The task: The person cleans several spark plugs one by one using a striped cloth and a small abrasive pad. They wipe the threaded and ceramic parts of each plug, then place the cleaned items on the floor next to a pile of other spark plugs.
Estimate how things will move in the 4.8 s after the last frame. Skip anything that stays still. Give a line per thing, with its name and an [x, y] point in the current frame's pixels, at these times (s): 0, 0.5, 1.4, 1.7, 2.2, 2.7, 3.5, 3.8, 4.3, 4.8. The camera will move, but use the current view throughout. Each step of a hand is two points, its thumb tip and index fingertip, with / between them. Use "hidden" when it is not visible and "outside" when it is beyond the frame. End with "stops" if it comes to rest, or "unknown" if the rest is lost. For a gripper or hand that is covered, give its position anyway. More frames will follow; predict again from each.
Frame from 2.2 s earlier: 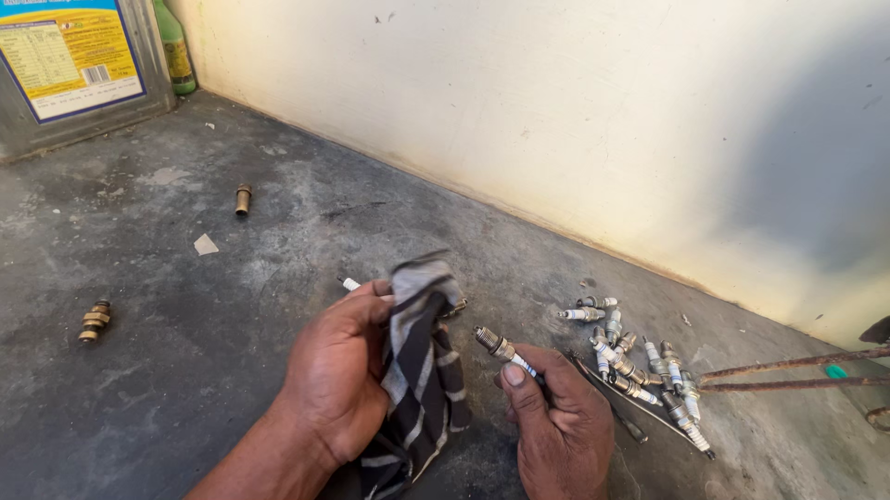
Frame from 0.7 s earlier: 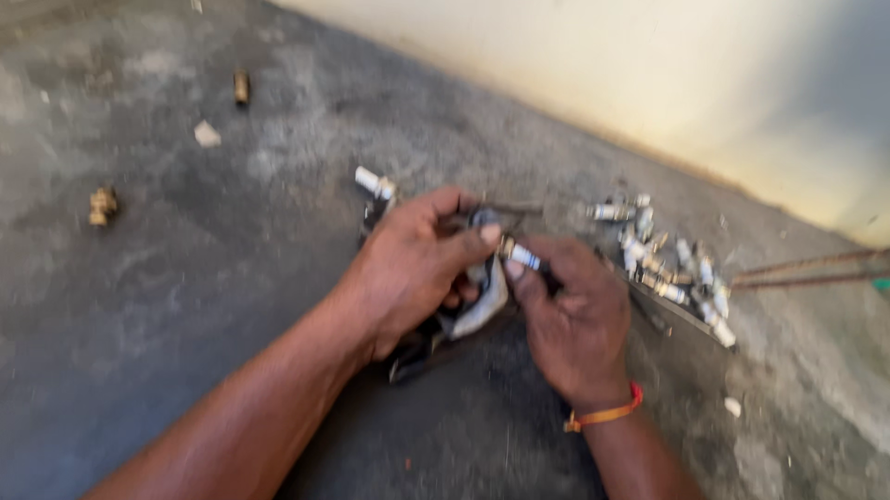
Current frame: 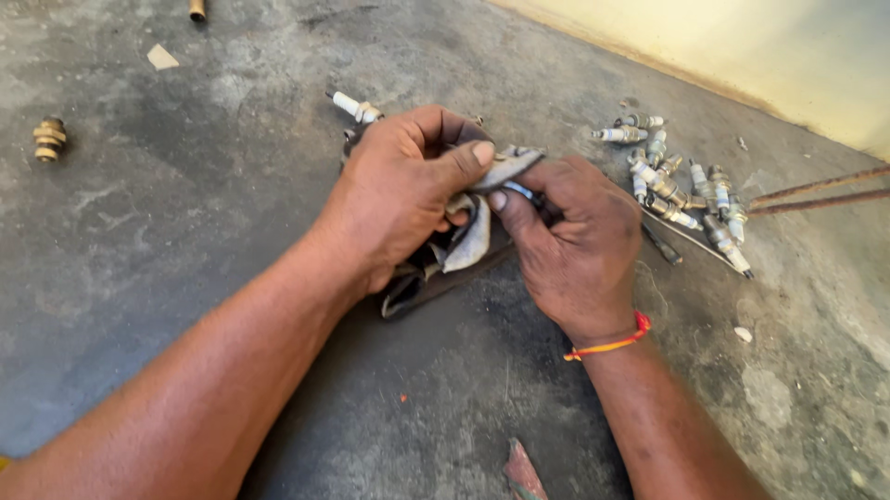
white spark plug with blue bands: [512, 187] [510, 181] [507, 169] [501, 169] [503, 167] [508, 167] [517, 168] [517, 166] [501, 170] [506, 148]
left hand: [498, 137]/[494, 142] [498, 135]/[489, 149] [485, 122]/[473, 145] [488, 122]/[479, 146] [486, 116]/[479, 143] [492, 117]/[483, 148] [493, 114]/[487, 145] [484, 123]/[486, 148] [498, 133]/[488, 149] [443, 102]/[458, 128]
right hand: [498, 189]/[508, 171] [500, 175]/[516, 183] [507, 177]/[521, 179] [514, 172]/[524, 204] [503, 178]/[516, 178] [507, 172]/[523, 182] [542, 168]/[525, 192] [544, 163]/[523, 186] [508, 170]/[527, 187] [526, 155]/[539, 161]

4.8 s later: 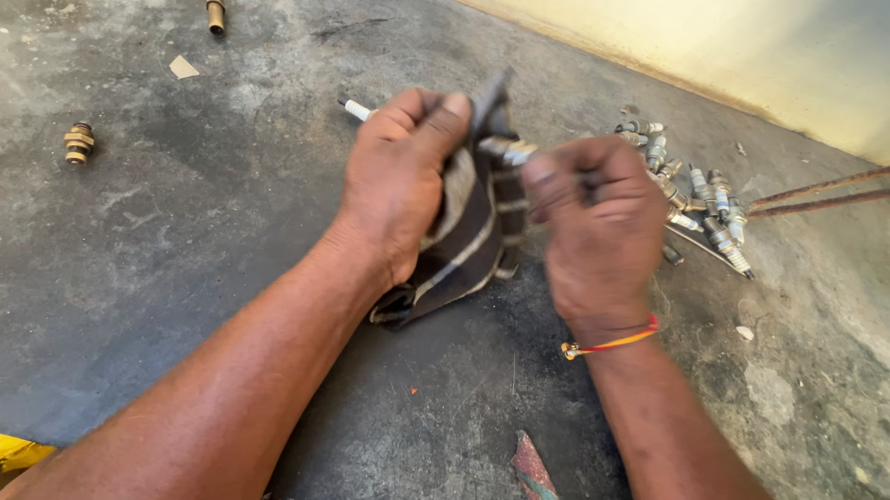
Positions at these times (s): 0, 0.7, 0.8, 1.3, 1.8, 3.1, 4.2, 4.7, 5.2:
dark striped cloth: [466, 229] [478, 209] [468, 216] [511, 201] [513, 212] [472, 147] [485, 152] [500, 131] [468, 149]
white spark plug with blue bands: [515, 153] [550, 182] [532, 172] hidden hidden [554, 115] [536, 161] [541, 162] [552, 165]
left hand: [453, 109]/[467, 134] [474, 108]/[481, 117] [470, 107]/[491, 99] [503, 170]/[495, 173] [512, 163]/[485, 183] [446, 91]/[486, 90] [473, 153]/[492, 138] [500, 134]/[500, 171] [431, 78]/[458, 100]
right hand: [534, 159]/[546, 165] [572, 152]/[549, 167] [553, 166]/[531, 154] [571, 150]/[557, 147] [580, 145]/[556, 203] [588, 150]/[548, 169] [558, 157]/[533, 148] [563, 161]/[545, 148] [584, 149]/[563, 149]

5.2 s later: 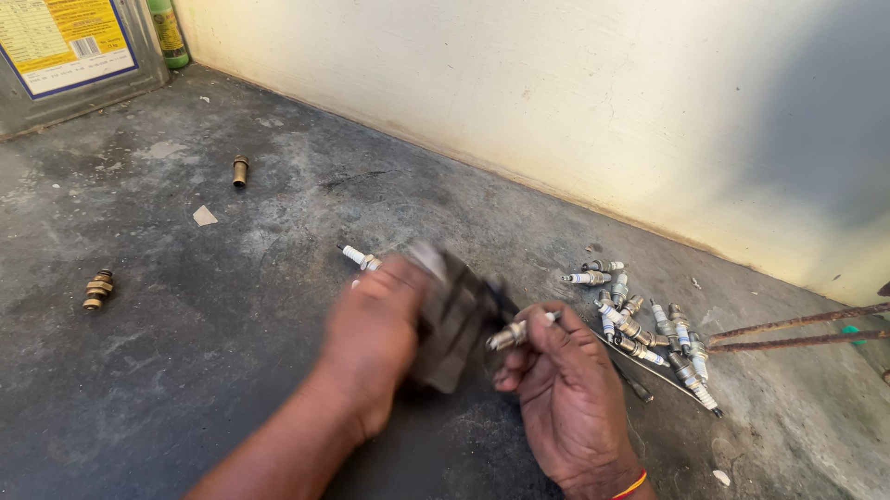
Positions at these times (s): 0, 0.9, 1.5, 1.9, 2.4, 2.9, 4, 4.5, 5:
dark striped cloth: [448, 317] [456, 349] [449, 336] [455, 350] [459, 348] [452, 341] [458, 349] stops
white spark plug with blue bands: [520, 331] [506, 336] [494, 324] [489, 335] [489, 329] [493, 328] [488, 330] stops
left hand: [417, 262]/[440, 277] [483, 309]/[483, 324] [458, 296]/[470, 308] [475, 307]/[484, 320] [472, 299]/[479, 315] [464, 291]/[470, 311] [469, 298]/[475, 320] [462, 288]/[472, 315] [472, 293]/[475, 319]
right hand: [546, 319]/[529, 317] [494, 340]/[496, 317] [484, 341]/[490, 322] [500, 326]/[496, 373] [506, 321]/[510, 347] [492, 334]/[503, 338] [503, 324]/[501, 356] [509, 315]/[506, 347] [483, 350]/[481, 337]

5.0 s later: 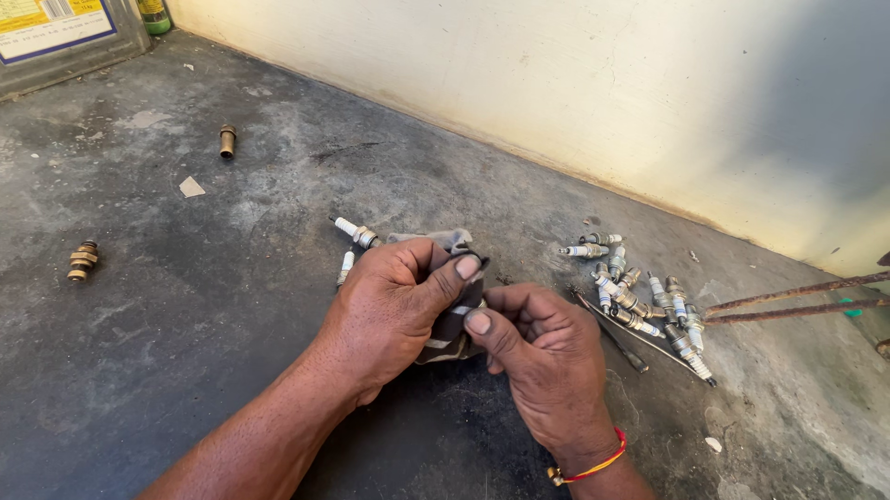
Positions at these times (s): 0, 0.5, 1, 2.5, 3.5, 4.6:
dark striped cloth: [451, 319] [421, 292] [472, 283] [459, 337] [456, 341] [476, 342]
white spark plug with blue bands: [487, 303] [490, 309] [525, 289] [481, 295] [481, 300] [519, 286]
left hand: [468, 259]/[471, 286] [406, 207]/[418, 240] [499, 328]/[476, 307] [468, 266]/[463, 281] [472, 265]/[468, 287] [485, 277]/[485, 291]
right hand: [479, 317]/[477, 305] [496, 293]/[482, 275] [524, 288]/[529, 272] [477, 314]/[483, 288] [483, 309]/[493, 305] [563, 279]/[533, 306]

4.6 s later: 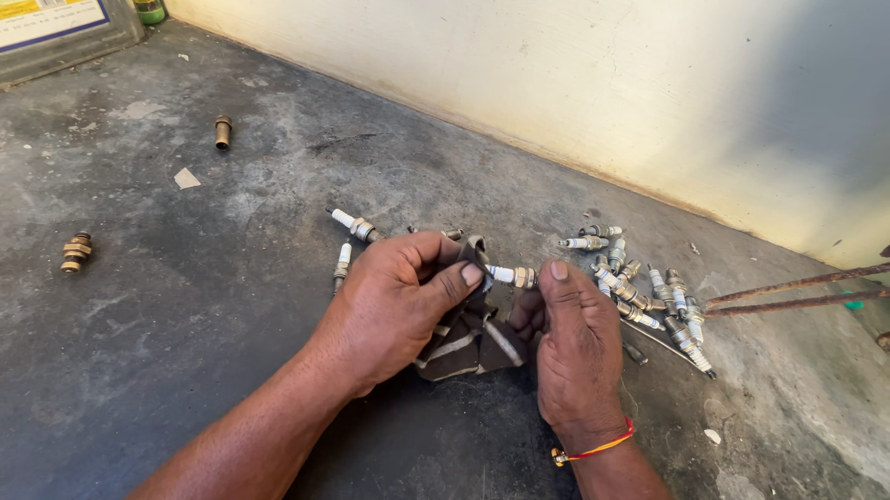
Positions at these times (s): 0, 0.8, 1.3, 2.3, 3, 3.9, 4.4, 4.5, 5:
dark striped cloth: [470, 333] [449, 331] [460, 332] [460, 336] [459, 359] [452, 349] [452, 346] stops
white spark plug with blue bands: [515, 276] [472, 280] [489, 275] [481, 290] [473, 280] stops
left hand: [479, 268]/[480, 282] [441, 247]/[430, 293] [452, 248]/[434, 284] [458, 253]/[438, 283] [495, 291]/[482, 298] [476, 269]/[472, 273] [472, 263]/[472, 272] stops
right hand: [559, 269]/[528, 297] [491, 292]/[492, 297] [519, 274]/[495, 301] [503, 284]/[481, 293] [476, 312]/[493, 295] [500, 286]/[475, 307] [504, 282]/[478, 308] [499, 290]/[481, 303] [504, 284]/[479, 315]

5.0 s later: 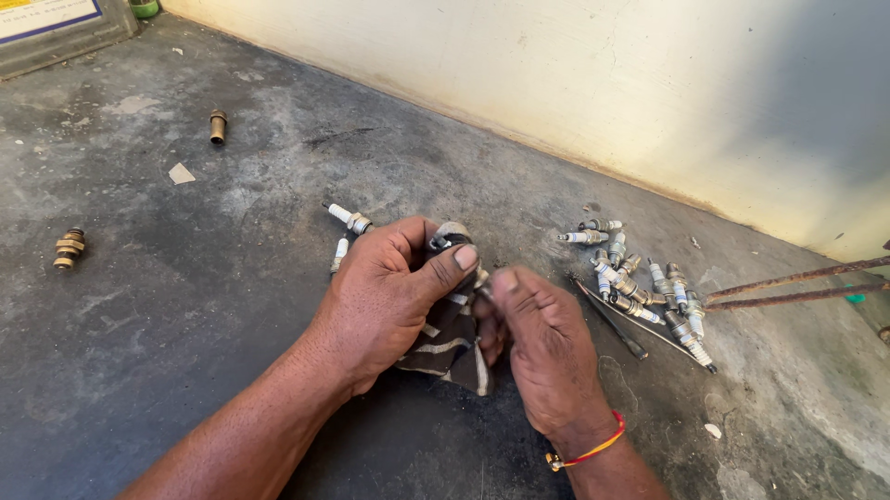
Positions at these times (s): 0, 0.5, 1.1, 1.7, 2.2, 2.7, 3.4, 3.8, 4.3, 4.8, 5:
dark striped cloth: [451, 333] [446, 328] [446, 324] [447, 324] [442, 322] [439, 318] [462, 366] [468, 326] [455, 346] [463, 333] [478, 339]
white spark plug with blue bands: [473, 272] [474, 275] [477, 279] [477, 281] [476, 277] [478, 284] [517, 285] [532, 278] [490, 291] [494, 281] hidden
left hand: [469, 250]/[468, 267] [464, 243]/[461, 266] [460, 241]/[456, 262] [461, 240]/[460, 261] [458, 234]/[454, 255] [453, 233]/[448, 257] [508, 319]/[492, 325] [477, 248]/[480, 281] [475, 274]/[452, 294] [466, 290]/[492, 271] [487, 286]/[490, 278]
right hand: [503, 275]/[479, 308] [485, 284]/[477, 311] [501, 276]/[477, 307] [501, 273]/[476, 311] [503, 278]/[479, 324] [505, 272]/[478, 318] [529, 271]/[520, 299] [564, 260]/[540, 276] [481, 298]/[475, 279] [515, 265]/[508, 303] [532, 262]/[506, 305]

